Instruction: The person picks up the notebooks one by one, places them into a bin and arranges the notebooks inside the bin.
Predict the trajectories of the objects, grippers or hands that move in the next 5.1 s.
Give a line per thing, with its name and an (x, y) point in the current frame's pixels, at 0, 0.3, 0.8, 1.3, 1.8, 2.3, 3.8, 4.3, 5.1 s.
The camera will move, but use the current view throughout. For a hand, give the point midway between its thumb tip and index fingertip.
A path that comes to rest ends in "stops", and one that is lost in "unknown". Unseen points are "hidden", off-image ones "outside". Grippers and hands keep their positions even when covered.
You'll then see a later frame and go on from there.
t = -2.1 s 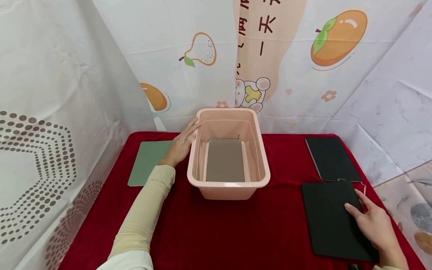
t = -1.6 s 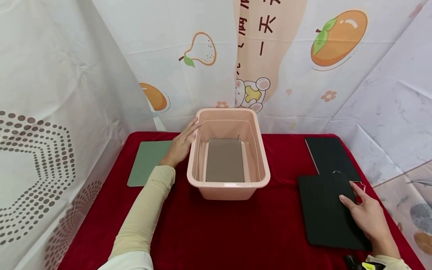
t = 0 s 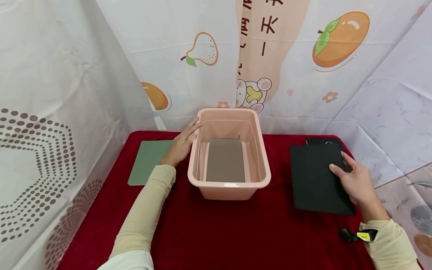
black notebook: (320, 178) (319, 173) (316, 164) (315, 156) (313, 148) (309, 143) (289, 130) (280, 127) (263, 126)
right hand: (338, 158) (336, 152) (334, 142) (332, 134) (331, 126) (326, 120) (303, 106) (293, 105) (277, 105)

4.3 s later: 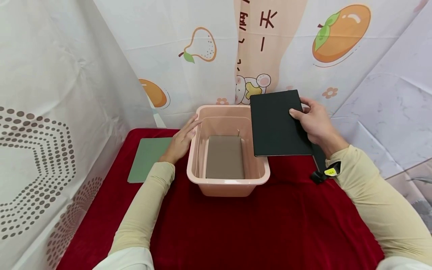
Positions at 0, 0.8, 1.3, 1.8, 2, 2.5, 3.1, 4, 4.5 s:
black notebook: (279, 124) (263, 122) (252, 125) (242, 127) (238, 128) (233, 131) (228, 133) (223, 139) (220, 142)
right hand: (292, 101) (276, 101) (266, 105) (255, 106) (251, 106) (244, 110) (239, 110) (234, 116) (231, 121)

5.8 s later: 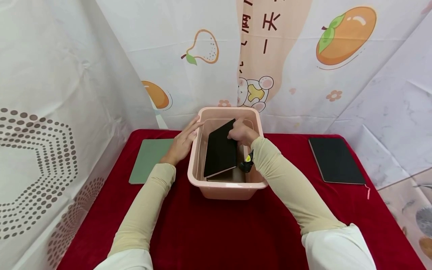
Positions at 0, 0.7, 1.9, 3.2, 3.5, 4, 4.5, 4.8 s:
black notebook: (221, 150) (223, 154) (226, 158) stops
right hand: (234, 125) (235, 132) (228, 136) (223, 125) (224, 121) (220, 110) (228, 113) (232, 112)

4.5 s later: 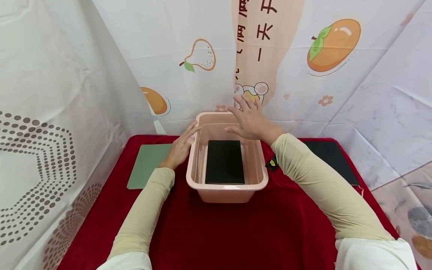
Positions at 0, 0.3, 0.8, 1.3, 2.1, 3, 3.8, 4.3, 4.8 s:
right hand: (224, 117) (229, 116) (247, 117) (257, 119) (274, 131) (293, 141) (311, 148) (322, 153) (330, 159)

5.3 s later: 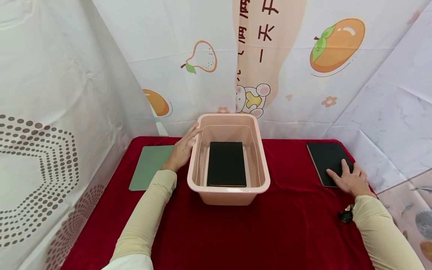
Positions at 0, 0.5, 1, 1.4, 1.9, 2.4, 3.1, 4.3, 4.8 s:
black notebook with pink ribbon: (333, 164) (333, 164) (333, 164) (333, 163) (333, 162) (333, 159) (333, 159) (332, 156) (332, 152)
right hand: (340, 165) (343, 166) (343, 167) (344, 168) (345, 168) (345, 162) (349, 161) (348, 155) (345, 152)

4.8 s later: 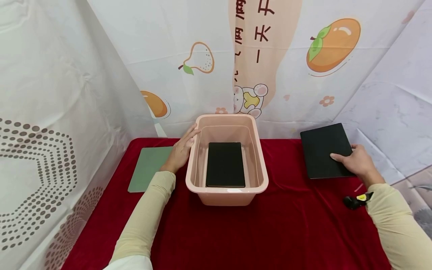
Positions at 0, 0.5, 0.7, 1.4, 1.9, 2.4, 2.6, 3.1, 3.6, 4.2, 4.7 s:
black notebook with pink ribbon: (327, 151) (324, 148) (322, 147) (320, 142) (318, 137) (313, 132) (311, 131) (305, 126) (300, 119) (293, 114) (283, 113)
right hand: (342, 151) (336, 149) (334, 147) (334, 142) (332, 136) (326, 131) (326, 128) (319, 123) (315, 115) (303, 111) (292, 111)

